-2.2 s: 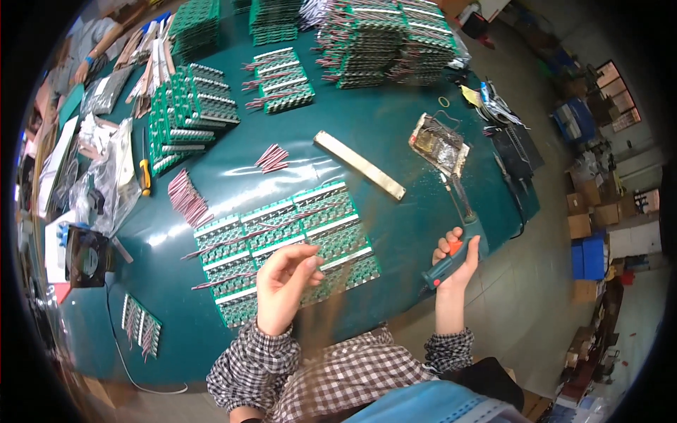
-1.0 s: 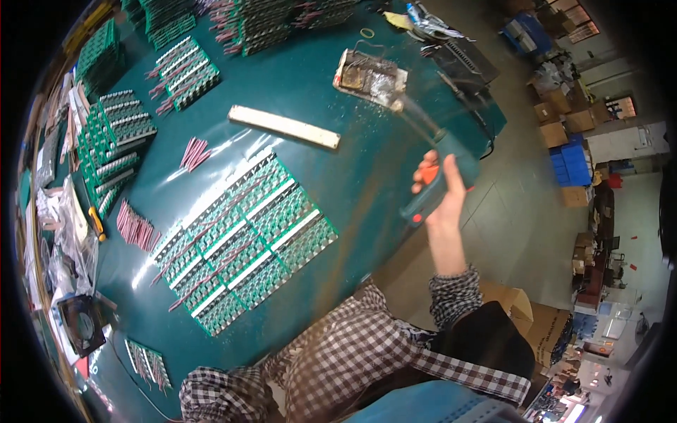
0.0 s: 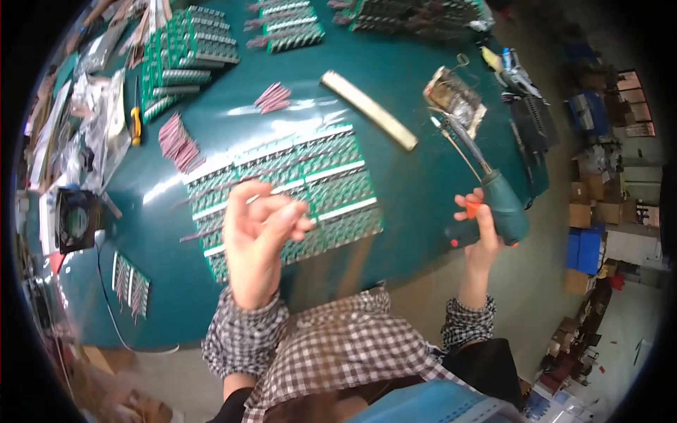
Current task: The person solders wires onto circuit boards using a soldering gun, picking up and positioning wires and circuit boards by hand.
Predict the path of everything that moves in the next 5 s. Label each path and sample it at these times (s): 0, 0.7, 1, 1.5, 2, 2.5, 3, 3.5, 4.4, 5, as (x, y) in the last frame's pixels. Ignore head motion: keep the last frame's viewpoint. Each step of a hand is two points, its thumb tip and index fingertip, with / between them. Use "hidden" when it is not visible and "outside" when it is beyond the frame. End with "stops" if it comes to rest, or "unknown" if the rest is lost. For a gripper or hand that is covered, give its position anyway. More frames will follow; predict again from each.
teal soldering gun: (495, 186) (442, 207) (451, 207) (452, 209) (448, 213) (443, 217) (432, 220) (425, 220) (420, 220) (419, 221)
short red and white wire: hidden (323, 187) (318, 193) (308, 200) (311, 199) (314, 198) hidden hidden hidden hidden
left hand: (288, 210)/(270, 185) (323, 200)/(322, 187) (309, 204)/(311, 198) (299, 205)/(297, 202) (312, 195)/(309, 193) stops
right hand: (481, 203)/(483, 189) (459, 225)/(425, 224) (465, 226)/(433, 221) (455, 235)/(435, 217) unknown

